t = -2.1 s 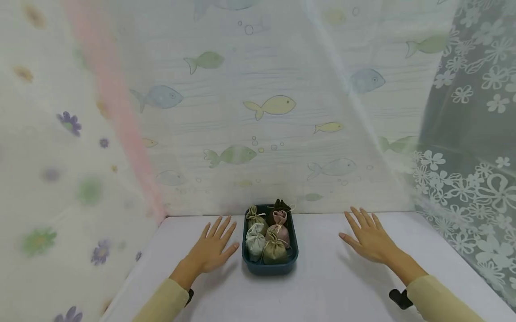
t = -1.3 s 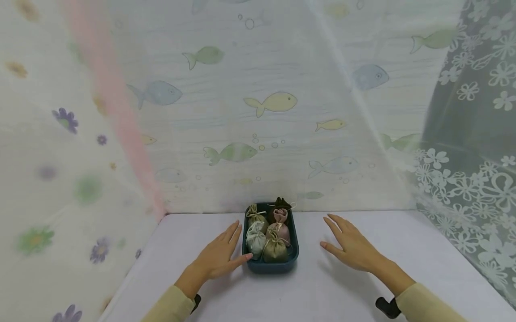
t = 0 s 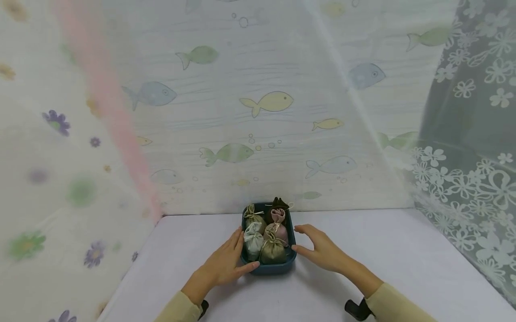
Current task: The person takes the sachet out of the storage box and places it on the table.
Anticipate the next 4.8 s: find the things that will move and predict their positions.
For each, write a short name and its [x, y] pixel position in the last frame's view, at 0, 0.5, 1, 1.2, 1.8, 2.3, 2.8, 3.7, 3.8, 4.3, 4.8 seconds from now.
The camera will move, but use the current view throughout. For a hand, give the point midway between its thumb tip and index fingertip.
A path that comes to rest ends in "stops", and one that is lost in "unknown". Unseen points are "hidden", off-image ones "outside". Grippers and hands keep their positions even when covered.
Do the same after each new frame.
olive green sachet: [272, 250] [272, 250] [272, 250] [270, 249] [270, 249] [271, 248] [275, 239] [307, 224] [311, 224] [327, 221] [343, 219]
right hand: [291, 236] [282, 236] [274, 239] [270, 242] [270, 247] [272, 244] [276, 234] [307, 219] [310, 218] [326, 215] [342, 214]

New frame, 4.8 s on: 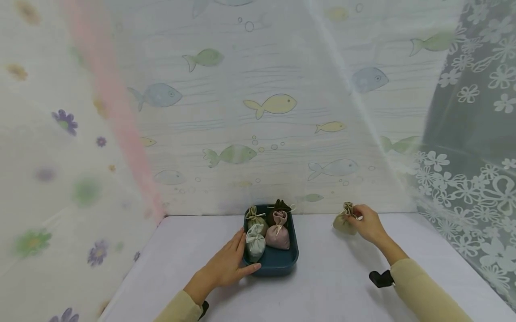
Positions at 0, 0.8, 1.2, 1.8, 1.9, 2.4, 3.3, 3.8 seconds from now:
right hand: [345, 216] [351, 218] [354, 219] [357, 224] [354, 225] [335, 230] [305, 238] [290, 237]

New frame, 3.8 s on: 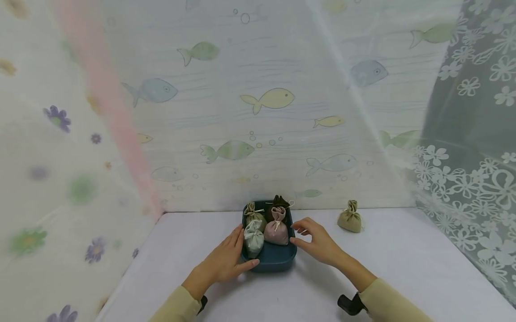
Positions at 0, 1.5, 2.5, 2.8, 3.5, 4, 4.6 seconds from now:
pale blue sachet: [254, 240] [254, 240] [253, 241] [253, 241] [260, 237] [272, 231] [292, 224]
right hand: [288, 233] [257, 233] [254, 238] [255, 238] [263, 230] [276, 225] [295, 216]

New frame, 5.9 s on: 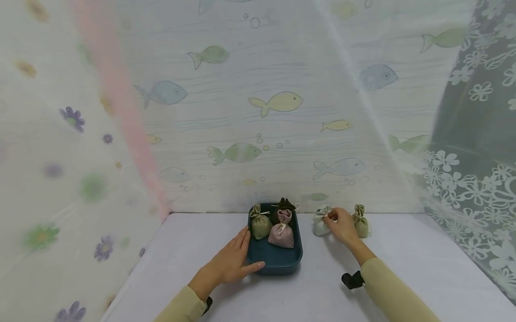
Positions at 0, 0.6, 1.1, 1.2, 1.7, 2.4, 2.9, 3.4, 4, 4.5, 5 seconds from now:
pink sachet: [281, 234] [281, 234] [281, 234] [281, 234] [281, 234] [281, 234] [279, 235] [280, 234] [285, 226] [309, 231] [336, 236]
right hand: [324, 217] [325, 219] [327, 222] [325, 222] [306, 225] [283, 226] [280, 227] [281, 225] [288, 219] [301, 219] [327, 225]

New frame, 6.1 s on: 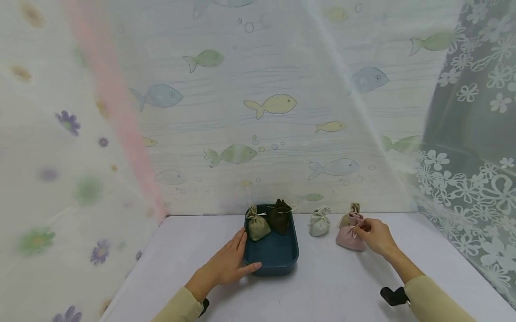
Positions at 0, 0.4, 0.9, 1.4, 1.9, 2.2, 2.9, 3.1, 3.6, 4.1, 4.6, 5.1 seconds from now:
right hand: [353, 229] [353, 229] [357, 231] [358, 237] [347, 238] [336, 237] [307, 236] [299, 236] [288, 229] [288, 211] [283, 209] [278, 214]

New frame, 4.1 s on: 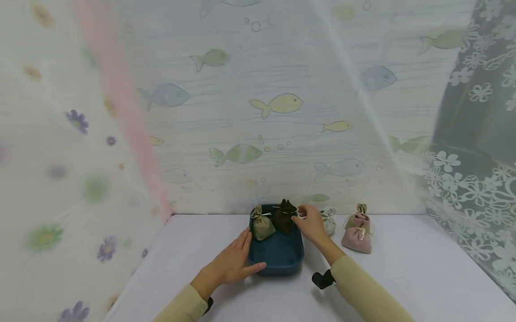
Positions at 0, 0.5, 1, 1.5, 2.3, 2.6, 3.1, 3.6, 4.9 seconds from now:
dark brown sachet: [284, 218] [284, 218] [282, 220] [280, 221] [281, 215] [280, 214] [282, 218] [295, 224] [323, 244]
right hand: [293, 212] [288, 210] [283, 214] [282, 216] [283, 209] [283, 209] [285, 213] [296, 217] [326, 239]

